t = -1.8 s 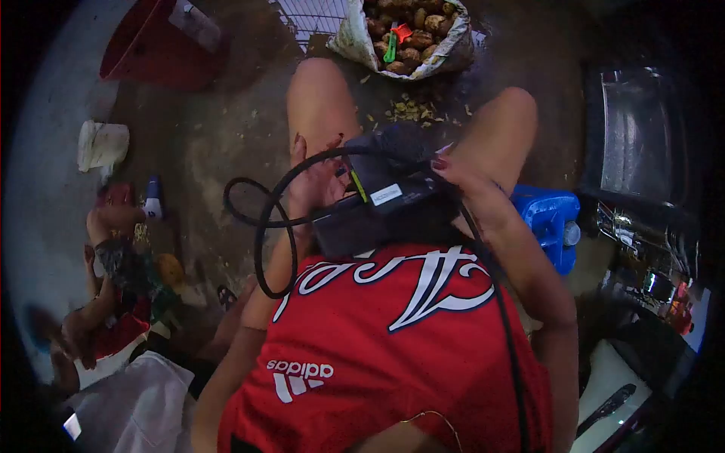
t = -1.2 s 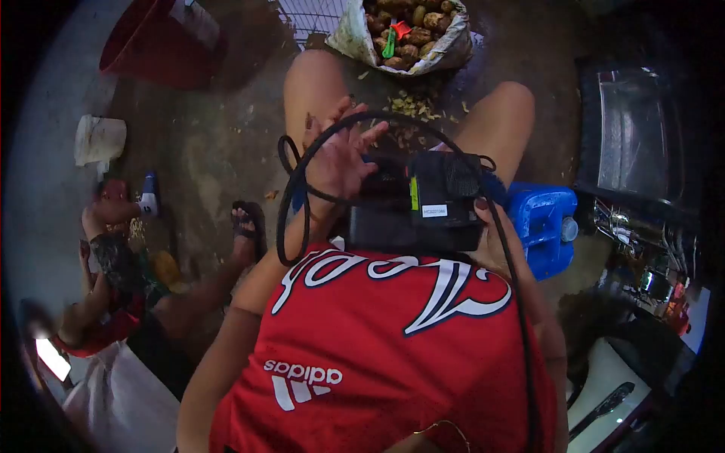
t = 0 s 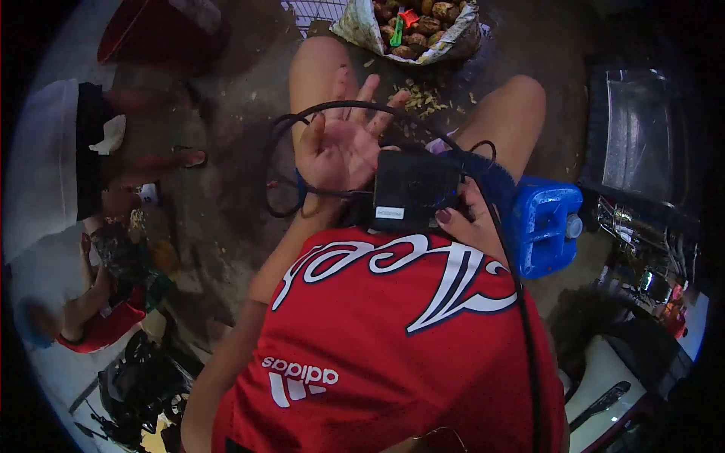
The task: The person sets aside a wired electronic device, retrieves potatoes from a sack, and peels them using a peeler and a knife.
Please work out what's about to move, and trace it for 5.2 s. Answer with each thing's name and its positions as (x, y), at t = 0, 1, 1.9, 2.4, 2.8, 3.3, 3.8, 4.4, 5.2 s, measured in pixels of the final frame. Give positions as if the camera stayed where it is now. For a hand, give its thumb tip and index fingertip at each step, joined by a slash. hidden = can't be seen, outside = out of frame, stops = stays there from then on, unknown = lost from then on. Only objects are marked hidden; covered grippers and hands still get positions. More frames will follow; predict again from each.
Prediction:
black wired electronic device: (417, 190) (491, 156) (502, 141) (493, 138) (499, 139) (484, 161) (478, 190) (459, 188) (429, 192)
left hand: (319, 114)/(351, 68) (395, 165)/(389, 82) (425, 206)/(432, 171) (405, 175)/(413, 126) (398, 157)/(423, 120) (415, 179)/(442, 155) (398, 71)/(397, 65) (423, 147)/(426, 137) (436, 138)/(437, 129)
right hand: (434, 214)/(441, 190) (516, 180)/(501, 161) (522, 173)/(514, 153) (522, 159)/(504, 136) (530, 166)/(513, 147) (502, 181)/(485, 180) (499, 210)/(488, 217) (488, 197)/(471, 213) (462, 196)/(454, 230)

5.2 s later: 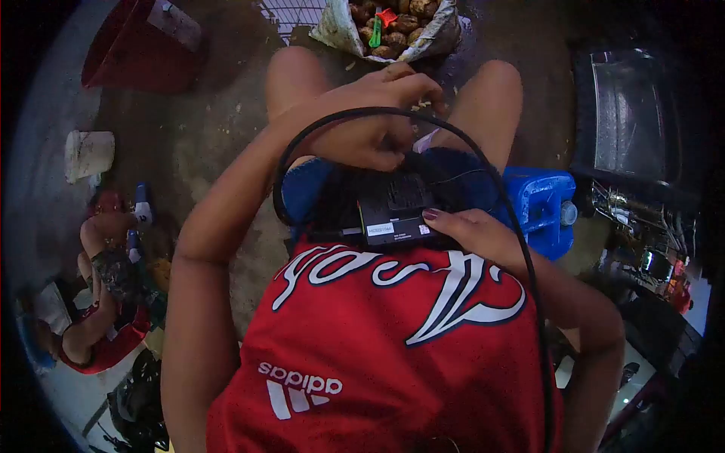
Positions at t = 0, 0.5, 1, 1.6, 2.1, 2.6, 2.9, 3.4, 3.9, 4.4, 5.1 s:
black wired electronic device: (394, 210) (406, 208) (420, 211) (418, 204) (381, 208) (420, 179) (405, 169) (393, 174) (401, 163) (400, 161) (387, 181)
left hand: (393, 157)/(394, 147) (407, 162)/(418, 149) (404, 165)/(414, 152) (405, 164)/(405, 144) (409, 149)/(404, 137) (390, 144)/(395, 131) (375, 137)/(386, 127) (387, 130)/(395, 122) (385, 129)/(389, 118) (347, 169)/(346, 149) (353, 248)/(361, 237)
right hand: (426, 212)/(424, 243) (440, 199)/(427, 230) (449, 192)/(438, 211) (447, 228)/(464, 201) (418, 229)/(400, 206) (447, 213)/(432, 175) (428, 205)/(409, 162) (412, 205)/(396, 163) (421, 182)/(406, 146) (422, 176)/(413, 141) (419, 190)/(430, 133)

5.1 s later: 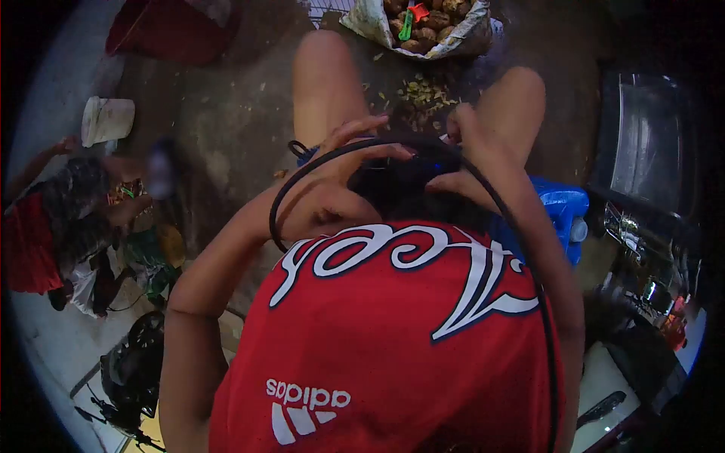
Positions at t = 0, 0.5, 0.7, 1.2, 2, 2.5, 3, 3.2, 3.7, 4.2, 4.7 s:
black wired electronic device: (408, 172) (410, 165) (410, 161) (410, 147) (413, 146) (413, 146) (413, 146) hidden hidden hidden hidden
orange peeler: (418, 12) (418, 12) (418, 12) (418, 12) (418, 12) (418, 12) (418, 12) (418, 12) (415, 12) (429, 14) (462, 35)
potato: hidden hidden hidden hidden hidden hidden (396, 17) (396, 17) (401, 11) (406, 7) (410, 2)
left hand: (366, 235)/(375, 224) (384, 140)/(381, 125) (391, 138)/(393, 122) (388, 122)/(388, 115) (497, 63)/(501, 50) (525, 244)/(526, 234) outside outside (397, 22)/(403, 11) (402, 28)/(399, 19) (409, 3)/(408, 0)
right hand: (438, 186)/(456, 130) (423, 173)/(449, 128) (422, 168)/(443, 119) (420, 155)/(442, 102) unknown

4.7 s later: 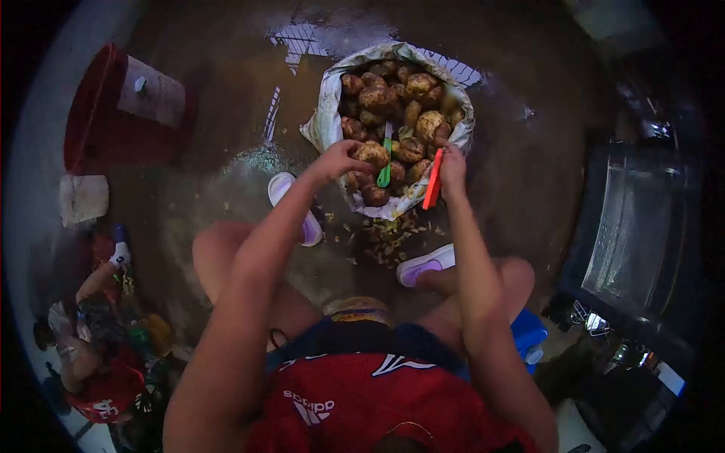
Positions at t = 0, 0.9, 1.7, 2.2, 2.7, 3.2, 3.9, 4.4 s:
orange peeler: (434, 178) (416, 226) (416, 300) (416, 245) (434, 227) (415, 207) (405, 201) (446, 215)
green-handled knife: (386, 156) (403, 163) (488, 222) (463, 235) (443, 218) (463, 215) (422, 249) (497, 207)
potato: (372, 155) (369, 195) (390, 319) (389, 257) (392, 250) (398, 245) (395, 242) (378, 235)
left hand: (369, 167)/(368, 156) (372, 217)/(384, 184) (386, 350)/(414, 311) (389, 288)/(408, 244) (391, 285)/(406, 236) (400, 277)/(408, 227) (397, 261)/(414, 230) (389, 231)/(391, 211)
right hand: (444, 153)/(436, 141) (405, 179)/(404, 183) (461, 250)/(471, 224) (446, 258)/(450, 227) (434, 232)/(429, 220) (476, 220)/(461, 208) (421, 234)/(414, 214) (470, 233)/(468, 212)

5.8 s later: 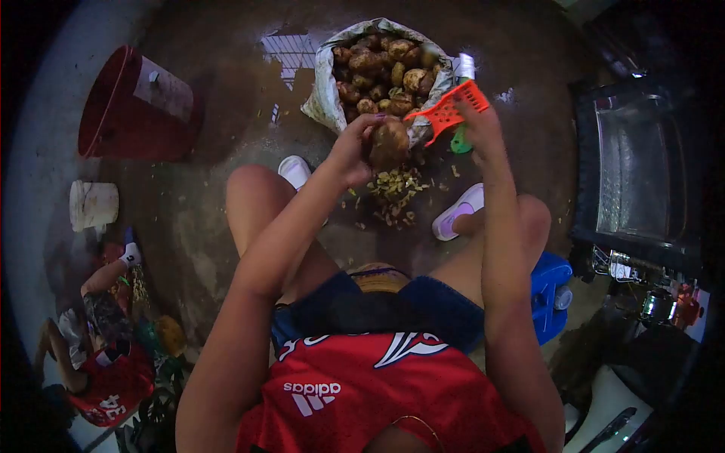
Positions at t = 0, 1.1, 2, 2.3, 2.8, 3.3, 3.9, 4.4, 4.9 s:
orange peeler: (450, 111) (427, 117) (457, 100) (426, 113) (454, 102) (421, 115) (419, 113) (452, 99) (419, 112)
green-handled knife: (463, 108) (454, 109) (471, 115) (442, 131) (479, 101) (456, 96) (455, 98) (492, 87) (459, 93)
left hand: (380, 119)/(399, 120) (388, 118)/(408, 129) (401, 141)/(399, 120) (406, 168)/(402, 133) (398, 165)/(396, 133) (399, 162)/(396, 132) (397, 158)/(393, 127) (395, 157)/(384, 127) (399, 158)/(395, 128)
right hand: (456, 95)/(453, 93) (443, 101)/(446, 93) (469, 89)/(469, 82) (436, 98)/(438, 88) (461, 92)/(467, 83) (427, 101)/(435, 95) (424, 101)/(432, 92) (455, 91)/(467, 86) (422, 101)/(436, 93)

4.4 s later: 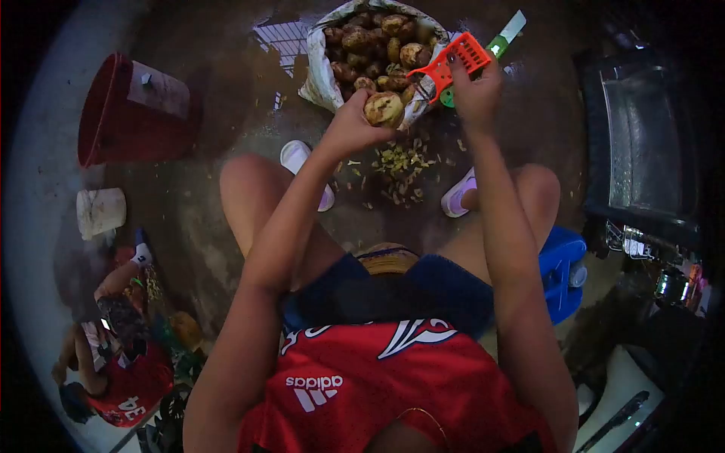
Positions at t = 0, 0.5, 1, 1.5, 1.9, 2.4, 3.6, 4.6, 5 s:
orange peeler: (449, 67) (413, 82) (413, 83) (409, 82) (421, 76) (419, 72) (453, 65) (425, 77) (440, 67)
green-handled knife: (491, 52) (455, 59) (448, 70) (458, 61) (466, 63) (471, 53) (482, 65) (440, 98) (462, 71)
left hand: (393, 132)/(380, 101) (398, 133)/(392, 101) (384, 129)/(374, 102) (390, 126)/(377, 97) (386, 120)/(372, 86) (388, 128)/(381, 96) (391, 150)/(395, 112) (384, 146)/(392, 108) (381, 144)/(389, 105)
right hand: (451, 59)/(463, 53) (416, 70)/(430, 61) (421, 70)/(428, 62) (415, 72)/(430, 63) (430, 65)/(441, 58) (423, 64)/(441, 58) (460, 54)/(466, 47) (435, 56)/(433, 47) (451, 52)/(451, 43)

